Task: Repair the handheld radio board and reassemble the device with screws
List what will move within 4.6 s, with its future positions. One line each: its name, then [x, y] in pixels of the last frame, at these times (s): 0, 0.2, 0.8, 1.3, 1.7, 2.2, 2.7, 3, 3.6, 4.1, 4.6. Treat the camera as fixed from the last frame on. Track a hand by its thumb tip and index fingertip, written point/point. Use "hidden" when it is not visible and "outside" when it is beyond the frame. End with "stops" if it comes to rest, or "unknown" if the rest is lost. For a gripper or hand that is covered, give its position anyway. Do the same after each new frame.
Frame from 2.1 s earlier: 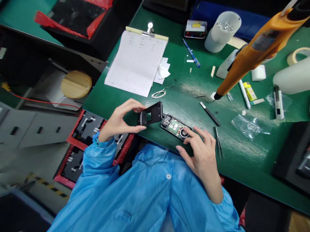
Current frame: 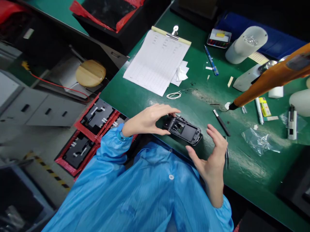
black radio back cover: [184, 130] [189, 132] [188, 132] [189, 132] [190, 131] [190, 131] [189, 131] [189, 130] [188, 132] [193, 136] [206, 165]
black handheld radio body with circuit board: [183, 135] [188, 136] [187, 135] [187, 134] [188, 134] [189, 134] [188, 134] [188, 133] [187, 134] [193, 134] [205, 160]
left hand: [171, 133]/[180, 113] [178, 133]/[190, 116] [180, 134]/[189, 120] [178, 134]/[188, 119] [179, 134]/[188, 120] [179, 134]/[187, 121] [180, 136]/[186, 123] [180, 136]/[186, 124] [178, 137]/[187, 123] [181, 138]/[189, 130] [189, 175]/[188, 140]
right hand: [187, 144]/[206, 129] [187, 142]/[201, 127] [187, 142]/[198, 130] [188, 142]/[197, 130] [191, 143]/[197, 129] [191, 143]/[197, 129] [195, 144]/[197, 130] [195, 143]/[196, 130] [195, 144]/[196, 132] [205, 142]/[204, 129] [239, 168]/[214, 156]

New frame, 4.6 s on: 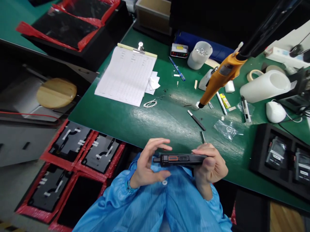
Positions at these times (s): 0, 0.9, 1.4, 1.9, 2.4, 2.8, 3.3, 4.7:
black radio back cover: [180, 162] [183, 149] [180, 134] [180, 129] [176, 127] stops
black handheld radio body with circuit board: [180, 158] [184, 146] [180, 135] [180, 130] [176, 128] stops
orange electric screwdriver: [220, 77] [220, 77] [220, 77] [220, 77] [214, 74] [201, 61] [186, 59] [190, 59]
left hand: [171, 176]/[165, 143] [174, 151]/[175, 140] [174, 139]/[178, 128] [177, 138]/[178, 122] [153, 97]/[156, 94] [156, 95]/[161, 94] [159, 102]/[160, 98] [157, 95]/[161, 98]
right hand: [207, 156]/[191, 151] [206, 133]/[195, 146] [202, 133]/[195, 138] [199, 128]/[195, 123] [198, 67]/[199, 81] [191, 43]/[188, 69] [171, 48]/[171, 73] [170, 47]/[171, 73]

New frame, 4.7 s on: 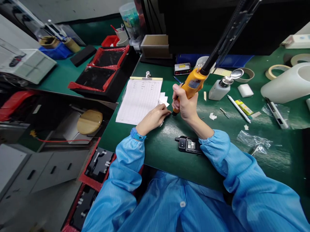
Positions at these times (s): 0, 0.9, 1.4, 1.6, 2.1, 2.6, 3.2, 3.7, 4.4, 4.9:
orange electric screwdriver: [191, 86] [203, 76] [204, 73] [205, 73] [205, 75] [230, 130] [213, 130] [211, 130] [207, 130] [242, 128]
left hand: [167, 113]/[171, 115] [173, 114]/[173, 115] [173, 113]/[174, 114] [172, 112]/[174, 111] [176, 115]/[177, 117] [188, 126]/[189, 129] [188, 131]/[189, 135] [187, 132]/[188, 135] [186, 131]/[187, 134] [194, 135]/[193, 134]
right hand: [171, 80]/[177, 96] [189, 64]/[188, 83] [188, 60]/[187, 83] [189, 58]/[187, 84] [186, 59]/[187, 87] [268, 122]/[206, 127] [226, 124]/[194, 128] [224, 130]/[190, 130] [224, 127]/[190, 135] [298, 121]/[218, 123]

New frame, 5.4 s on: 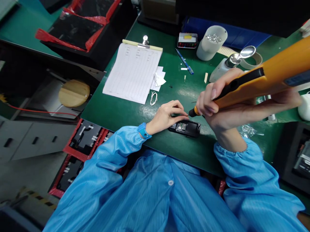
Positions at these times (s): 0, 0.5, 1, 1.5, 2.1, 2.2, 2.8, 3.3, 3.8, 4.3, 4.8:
black radio back cover: [185, 128] [185, 128] [185, 127] [185, 127] [185, 127] [186, 127] [186, 121] [187, 123] [188, 124] [188, 125] [184, 121]
black handheld radio body with circuit board: [185, 129] [185, 129] [185, 129] [185, 128] [185, 129] [186, 128] [186, 123] [187, 124] [188, 125] [188, 126] [185, 123]
orange electric screwdriver: [257, 82] [262, 90] [243, 97] [238, 97] [234, 100] [237, 98] [264, 87] [272, 90] [268, 92] [264, 99] [252, 108]
left hand: [189, 118]/[187, 117] [190, 119]/[190, 120] [187, 114]/[186, 116] [185, 114]/[185, 117] [185, 115]/[186, 117] [186, 115]/[185, 117] [186, 113]/[189, 112] [190, 118]/[188, 117] [191, 119]/[191, 119] [191, 120]/[192, 121] [186, 111]/[189, 108]

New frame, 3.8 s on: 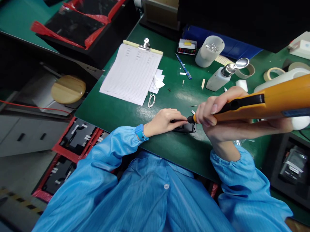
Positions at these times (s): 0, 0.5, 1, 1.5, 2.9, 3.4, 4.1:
orange electric screwdriver: [257, 105] [253, 111] [243, 118] [230, 120] [232, 106] [236, 105] [234, 105]
left hand: [187, 123]/[187, 122] [187, 124]/[188, 125] [183, 115]/[186, 112] [182, 115]/[184, 116] [187, 125]/[190, 120] [186, 124]/[189, 122] [187, 125]/[188, 122]
right hand: [283, 130]/[215, 115] outside/[217, 120] [279, 135]/[199, 128] [252, 136]/[193, 129] [284, 93]/[215, 115] unknown

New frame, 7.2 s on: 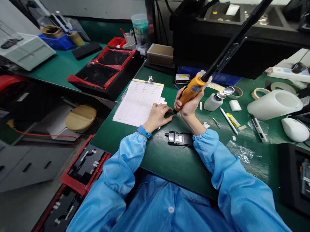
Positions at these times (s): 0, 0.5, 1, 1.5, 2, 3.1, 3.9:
orange electric screwdriver: [192, 90] [197, 89] [195, 89] [194, 89] [195, 89] [218, 97] [227, 115]
left hand: [171, 115]/[171, 112] [172, 115]/[171, 115] [168, 110]/[169, 112] [170, 114]/[170, 115] [171, 115]/[170, 116] [183, 124]/[183, 126] [187, 132]/[185, 133]
right hand: [207, 81]/[180, 96] [219, 81]/[184, 94] [218, 82]/[186, 93] [213, 81]/[183, 93] [217, 81]/[183, 94] [253, 85]/[196, 108] [259, 119]/[204, 125]

